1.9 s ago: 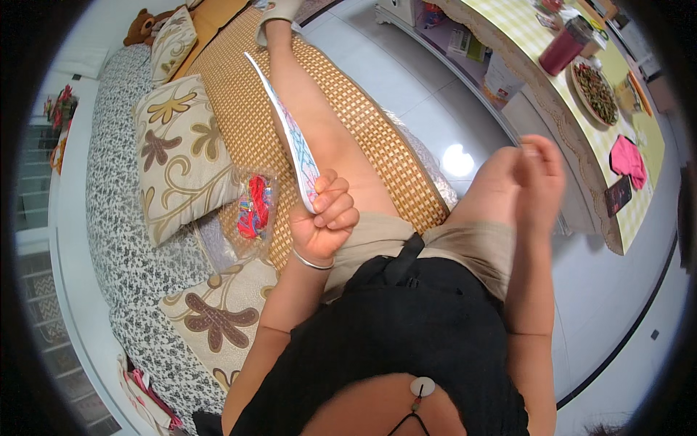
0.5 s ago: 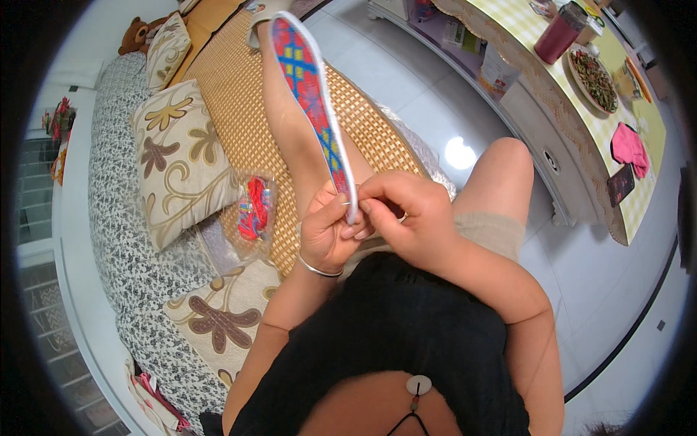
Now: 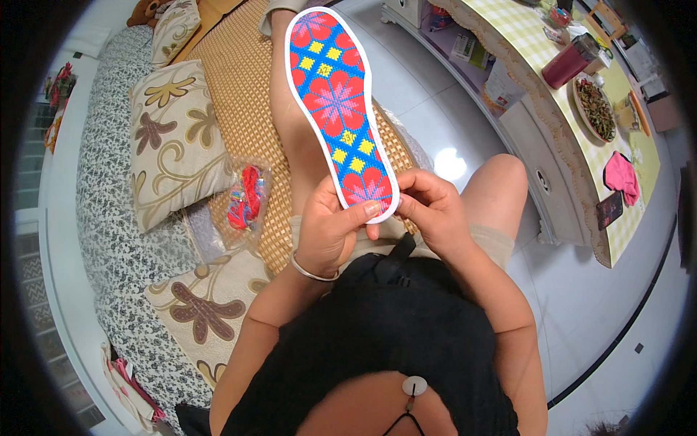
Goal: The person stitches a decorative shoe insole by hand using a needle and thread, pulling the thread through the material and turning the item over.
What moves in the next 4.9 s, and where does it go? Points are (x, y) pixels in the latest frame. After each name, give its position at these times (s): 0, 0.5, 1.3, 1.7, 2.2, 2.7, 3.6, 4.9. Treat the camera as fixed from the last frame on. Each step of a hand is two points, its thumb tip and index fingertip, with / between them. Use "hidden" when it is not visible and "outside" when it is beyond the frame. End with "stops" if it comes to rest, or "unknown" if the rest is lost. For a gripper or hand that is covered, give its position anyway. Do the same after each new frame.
colorful embroidered insole: (340, 116) (301, 107) (318, 103) (323, 104) (345, 112) (318, 109) (247, 113) (285, 123)
needle with red thread: (399, 196) (550, 178) (382, 192) (385, 191) (383, 198) (378, 200) (531, 168) (324, 210)
left hand: (375, 203)/(373, 178) (338, 187)/(333, 182) (360, 193)/(358, 179) (364, 195)/(363, 180) (373, 200)/(370, 193) (363, 196)/(361, 181) (292, 195)/(294, 187) (311, 204)/(318, 201)
right hand: (393, 201)/(387, 196) (600, 178)/(603, 161) (403, 201)/(402, 192) (404, 201)/(405, 191) (393, 212)/(402, 204) (408, 187)/(407, 183) (559, 153)/(563, 158) (344, 215)/(340, 204)

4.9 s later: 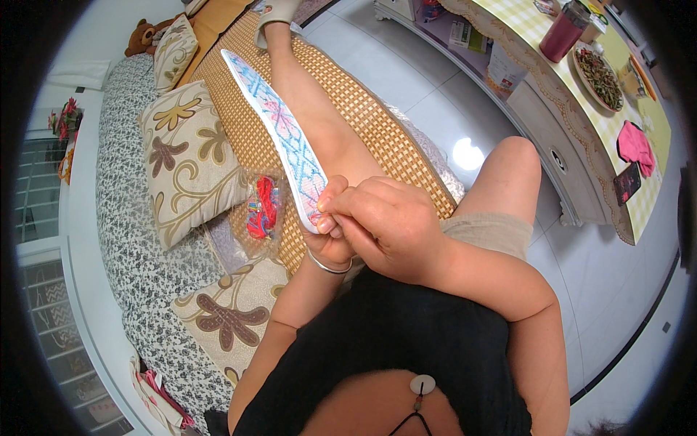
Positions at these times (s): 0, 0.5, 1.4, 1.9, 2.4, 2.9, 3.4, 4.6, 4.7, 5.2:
colorful embroidered insole: (283, 133) (314, 117) (290, 115) (288, 124) (297, 118) (310, 122) (321, 121) (277, 137) (288, 129) (293, 130)
needle with red thread: (323, 213) (372, 194) (571, 151) (474, 153) (371, 193) (372, 196) (370, 200) (433, 167) (345, 212) (333, 214)
left hand: (317, 208)/(325, 204) (346, 200)/(353, 184) (334, 181)/(326, 181) (338, 189)/(332, 177) (350, 196)/(345, 185) (361, 203)/(353, 196) (361, 200)/(354, 192) (301, 205)/(308, 204) (308, 203)/(318, 206) (324, 210)/(331, 205)
right hand: (345, 215)/(337, 205) (373, 197)/(369, 196) (626, 146)/(623, 128) (487, 151)/(485, 141) (391, 201)/(388, 191) (395, 204)/(387, 197) (383, 201)/(390, 198) (500, 138)/(501, 130) (390, 189)/(391, 176) (352, 217)/(346, 206)

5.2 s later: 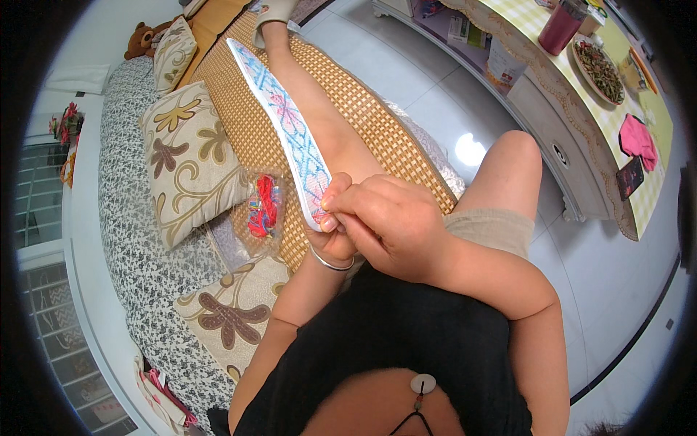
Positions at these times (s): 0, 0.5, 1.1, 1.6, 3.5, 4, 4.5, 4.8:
colorful embroidered insole: (288, 129) (304, 123) (328, 107) (322, 108) (284, 110) (289, 108) (312, 110) (321, 110)
needle with red thread: (326, 210) (345, 201) (392, 193) (392, 195) (639, 199) (524, 147) (371, 196) (373, 193)
left hand: (319, 207)/(328, 202) (333, 196)/(338, 195) (364, 191)/(362, 183) (362, 195)/(360, 186) (324, 172)/(319, 172) (337, 183)/(332, 173) (354, 196)/(350, 187) (357, 196)/(352, 186)
right hand: (345, 213)/(339, 203) (360, 205)/(360, 191) (392, 190)/(389, 191) (394, 191)/(384, 190) (674, 224)/(675, 217) (539, 153)/(539, 134) (395, 205)/(389, 192) (398, 207)/(393, 194)

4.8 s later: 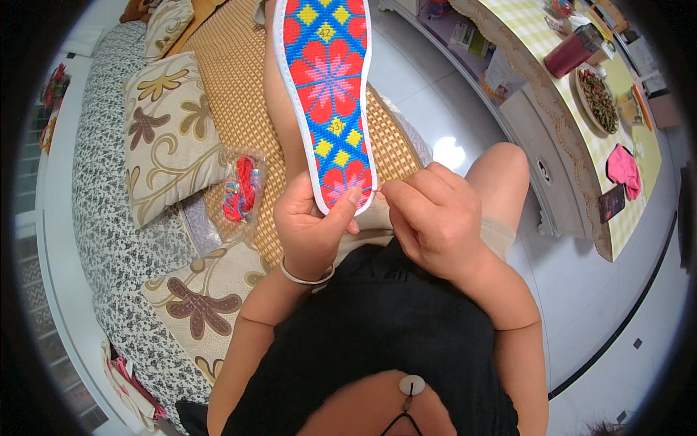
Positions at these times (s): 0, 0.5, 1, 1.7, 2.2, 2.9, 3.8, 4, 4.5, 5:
colorful embroidered insole: (329, 94) (337, 98) (332, 98) (313, 104) (280, 97) (316, 95) (317, 108) (274, 112) stops
needle with red thread: (372, 190) (376, 192) (373, 191) (394, 210) (526, 166) (430, 163) (360, 203) (326, 216) (315, 221) (316, 221)
left hand: (355, 191)/(350, 179) (359, 192)/(354, 184) (361, 195)/(353, 185) (364, 203)/(363, 176) (318, 181)/(323, 162) (348, 186)/(346, 168) (318, 198)/(325, 196) (320, 201)/(317, 207) (321, 198)/(323, 202) (322, 198)/(331, 197)
right hand: (397, 207)/(395, 193) (396, 212)/(398, 202) (391, 208)/(395, 201) (393, 189)/(387, 193) (544, 151)/(552, 157) (439, 175)/(434, 163) (378, 205)/(378, 202) (348, 218)/(343, 214) (332, 227)/(332, 226) (335, 228)/(331, 227)

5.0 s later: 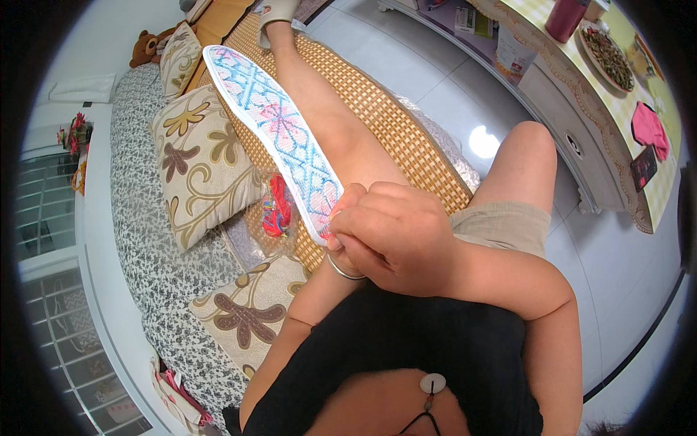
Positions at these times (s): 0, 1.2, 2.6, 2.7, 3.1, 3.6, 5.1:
colorful embroidered insole: (279, 133) (343, 116) (348, 115) (350, 112) (361, 113) (352, 114) (316, 110)
needle with red thread: (329, 227) (403, 201) (408, 206) (407, 207) (405, 207) hidden (381, 194)
left hand: (340, 205)/(349, 203) (382, 212)/(372, 183) (382, 213)/(373, 185) (380, 218)/(373, 186) (386, 215)/(376, 184) (387, 213)/(378, 189) (365, 199)/(348, 180)
right hand: (348, 231)/(342, 231) (406, 201)/(396, 195) (415, 207)/(401, 202) (416, 208)/(403, 204) (407, 205)/(403, 204) (401, 199)/(398, 197) (405, 206)/(398, 193)

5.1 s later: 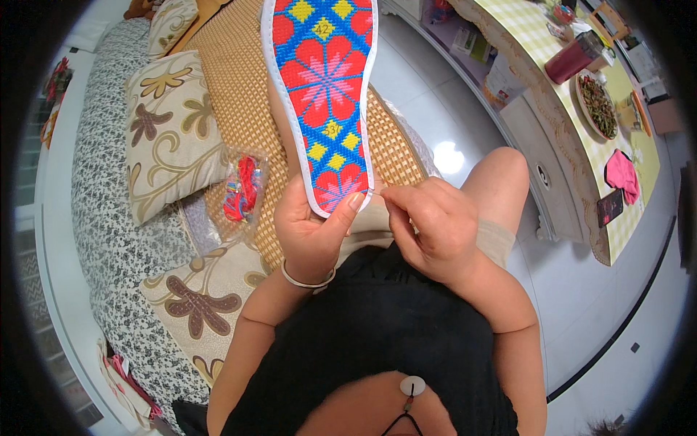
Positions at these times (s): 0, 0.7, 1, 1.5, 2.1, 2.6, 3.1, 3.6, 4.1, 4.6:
colorful embroidered insole: (323, 94) (327, 95) (334, 99) (372, 112) (327, 105) (326, 92) (329, 92) (314, 104) (274, 111) (326, 95)
needle with red thread: (374, 193) (373, 192) (374, 192) (369, 192) (388, 200) (487, 155) (526, 176) (357, 209) (324, 217) (353, 203)
left hand: (355, 195)/(341, 173) (358, 196)/(344, 179) (358, 198)/(346, 180) (360, 196)/(354, 191) (360, 202)/(351, 166) (340, 196)/(334, 155) (340, 193)/(334, 166) (313, 186)/(328, 192) (310, 205)/(314, 207) (330, 193)/(337, 182)
right hand: (395, 208)/(393, 194) (392, 208)/(392, 194) (394, 211)/(394, 201) (381, 205)/(387, 204) (391, 190)/(381, 185) (512, 132)/(513, 127) (544, 156)/(541, 150) (383, 205)/(378, 199) (341, 223)/(336, 219) (364, 211)/(360, 200)

